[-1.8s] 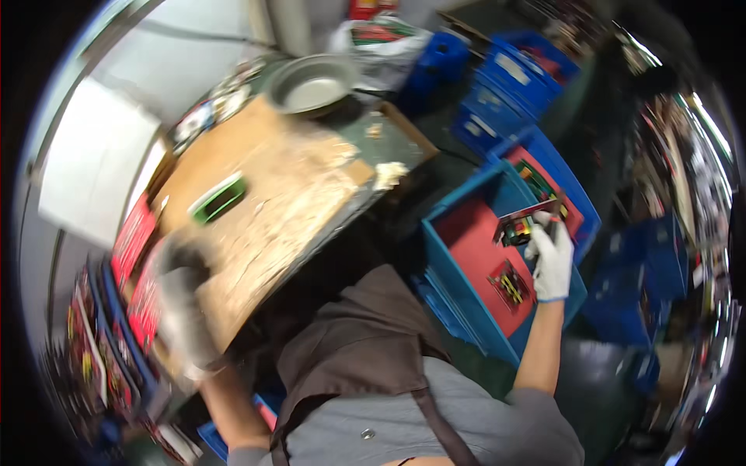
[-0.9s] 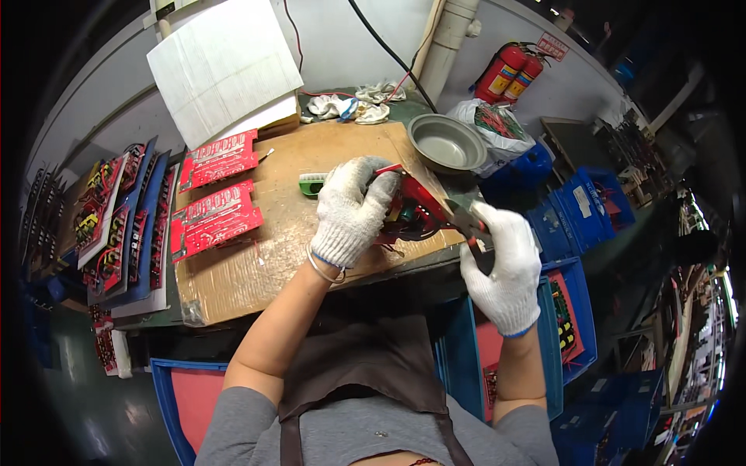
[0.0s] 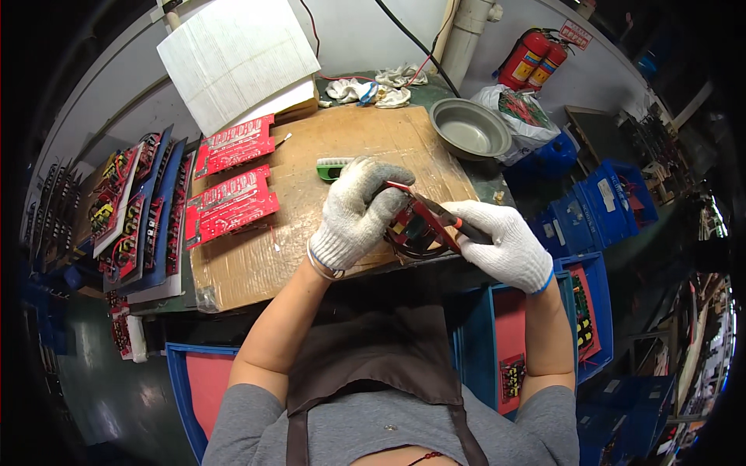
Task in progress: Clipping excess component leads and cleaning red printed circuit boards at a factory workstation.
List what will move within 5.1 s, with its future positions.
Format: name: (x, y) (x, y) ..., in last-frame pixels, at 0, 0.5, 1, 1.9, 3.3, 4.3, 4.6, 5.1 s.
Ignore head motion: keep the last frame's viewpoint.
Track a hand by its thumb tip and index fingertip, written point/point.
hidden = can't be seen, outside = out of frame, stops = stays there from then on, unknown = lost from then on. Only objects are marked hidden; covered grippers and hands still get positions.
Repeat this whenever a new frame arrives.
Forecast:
red printed circuit board: (420, 219) (403, 232) (392, 228) (402, 236) (404, 264) (415, 216) (420, 217) (422, 205)
side cutters with black and orange handles: (452, 220) (433, 220) (467, 218) (506, 265) (449, 311) (506, 266) (511, 265) (496, 259)
left hand: (397, 195)/(399, 181) (382, 209)/(380, 170) (355, 210)/(352, 163) (369, 218)/(362, 170) (418, 312)/(419, 263) (382, 182)/(384, 161) (404, 200)/(398, 159) (395, 183)/(397, 148)
right hand: (462, 242)/(442, 209) (438, 255)/(406, 225) (459, 251)/(434, 225) (515, 283)/(513, 257) (467, 330)/(448, 299) (512, 290)/(513, 261) (513, 284)/(518, 246) (505, 279)/(507, 232)

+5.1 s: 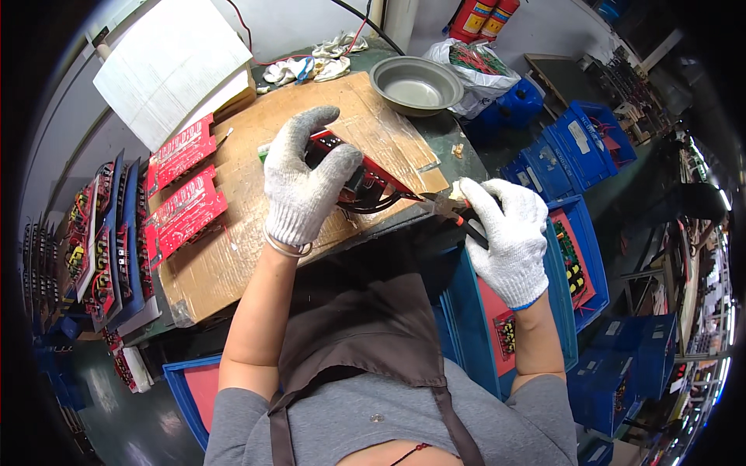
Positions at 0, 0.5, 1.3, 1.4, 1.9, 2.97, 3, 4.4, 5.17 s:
red printed circuit board: (364, 171) (361, 180) (282, 206) (283, 209) (267, 226) (306, 226) stops
side cutters with black and orange handles: (458, 216) (449, 217) (491, 215) (474, 218) (480, 208) (332, 207) (333, 207) (333, 213) (335, 218)
left hand: (330, 154)/(327, 117) (327, 160)/(326, 122) (206, 214)/(225, 156) (201, 222)/(218, 167) (201, 237)/(219, 215) (235, 220)/(265, 197) (236, 220)/(266, 198) (236, 218)/(264, 195) (236, 217)/(259, 194)
right hand: (474, 236)/(464, 184) (462, 234)/(444, 202) (491, 229)/(490, 206) (482, 241)/(482, 214) (481, 224)/(481, 203) (364, 214)/(327, 189) (365, 210)/(327, 187) (366, 225)/(327, 194) (362, 233)/(331, 199)

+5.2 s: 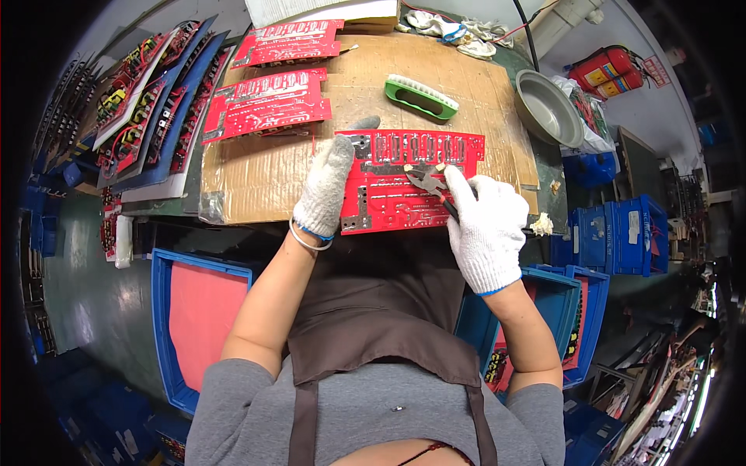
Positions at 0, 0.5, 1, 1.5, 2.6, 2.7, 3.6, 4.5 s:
side cutters with black and orange handles: (439, 191) (439, 190) (440, 189) (440, 190) (504, 217) (522, 241) (438, 192) (495, 218)
right hand: (454, 218)/(450, 172) (452, 220)/(446, 174) (458, 207)/(450, 170) (455, 218)/(449, 172) (501, 235)/(509, 204) (519, 257)/(527, 228) (444, 215)/(451, 174) (484, 240)/(495, 212)

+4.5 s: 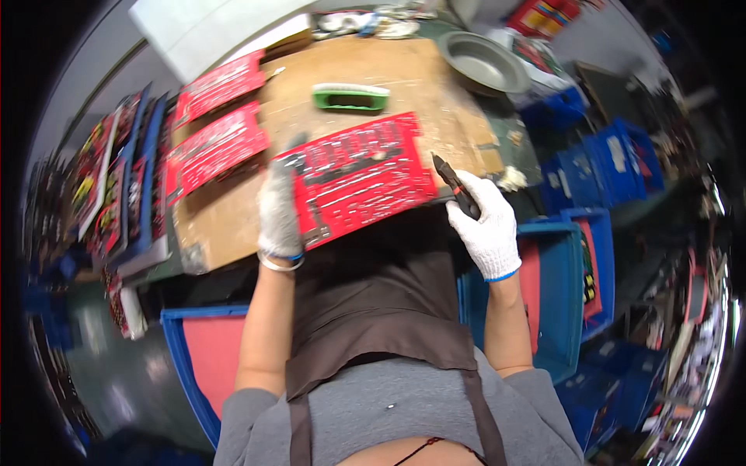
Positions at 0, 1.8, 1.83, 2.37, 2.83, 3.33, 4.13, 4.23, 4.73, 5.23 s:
side cutters with black and orange handles: (456, 186) (420, 164) (419, 163) (419, 161) (465, 171) (529, 201) (427, 164) (423, 162) (419, 156) (420, 164)
right hand: (451, 211)/(454, 180) (430, 185)/(418, 148) (432, 184)/(418, 148) (435, 179)/(419, 148) (471, 188)/(467, 158) (528, 220)/(535, 199) (440, 183)/(429, 150) (437, 180)/(423, 146) (439, 169)/(418, 142) (438, 180)/(420, 150)

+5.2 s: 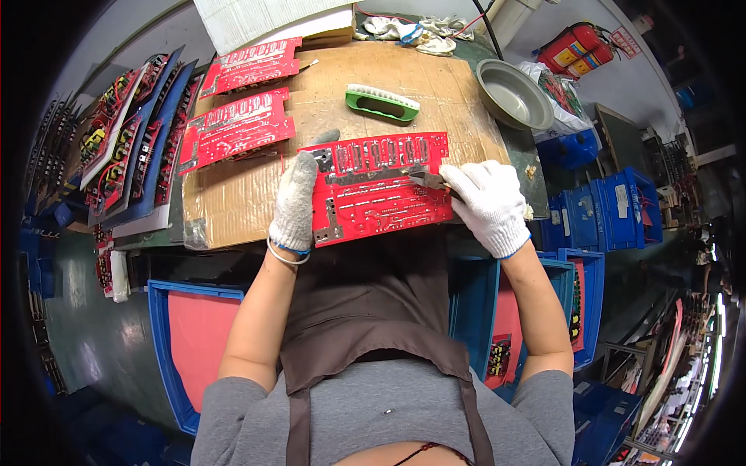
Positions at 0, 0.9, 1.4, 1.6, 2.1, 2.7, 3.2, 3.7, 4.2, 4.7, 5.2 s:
side cutters with black and orange handles: (441, 183) (436, 187) (540, 246) (529, 237) (545, 241) (464, 181) (460, 178) (473, 179) (462, 182) stops
left hand: (303, 151)/(329, 139) (302, 151)/(328, 138) (288, 152)/(315, 137) (294, 150)/(318, 135) (296, 152)/(323, 138) (300, 154)/(326, 138) stops
right hand: (454, 202)/(443, 170) (445, 207)/(439, 173) (532, 257)/(542, 238) (524, 250)/(534, 231) (533, 252)/(550, 234) (462, 196)/(473, 170) (453, 194)/(464, 168) (468, 194)/(475, 168) (460, 199)/(465, 174) stops

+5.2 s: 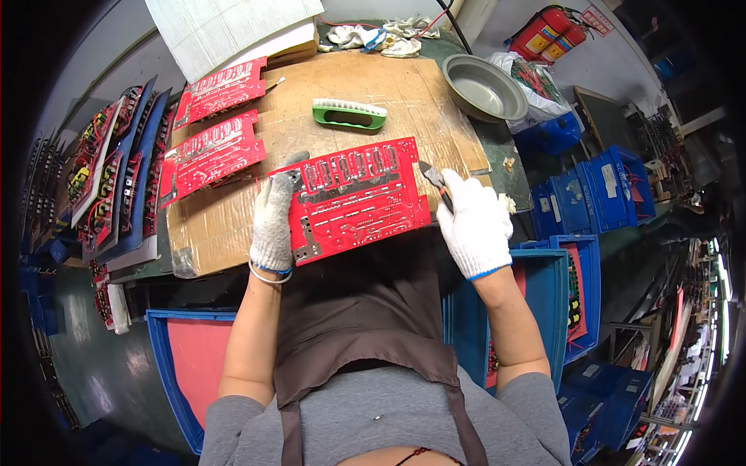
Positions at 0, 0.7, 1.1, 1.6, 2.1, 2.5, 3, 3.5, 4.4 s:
side cutters with black and orange handles: (441, 186) (432, 188) (460, 196) (406, 208) (411, 198) (382, 202) (461, 198) (347, 228) (472, 195)
left hand: (278, 172)/(301, 160) (279, 173)/(300, 158) (281, 170)/(305, 157) (258, 175)/(306, 154) (252, 175)/(307, 154) (260, 174)/(310, 155) (280, 169)/(308, 153) (279, 170)/(309, 156) (274, 173)/(300, 156)
right hand: (440, 204)/(445, 176) (438, 205)/(442, 177) (449, 213)/(462, 190) (405, 233)/(412, 198) (413, 218)/(423, 191) (383, 223)/(390, 198) (444, 213)/(460, 203) (355, 250)/(361, 226) (460, 205)/(477, 194)

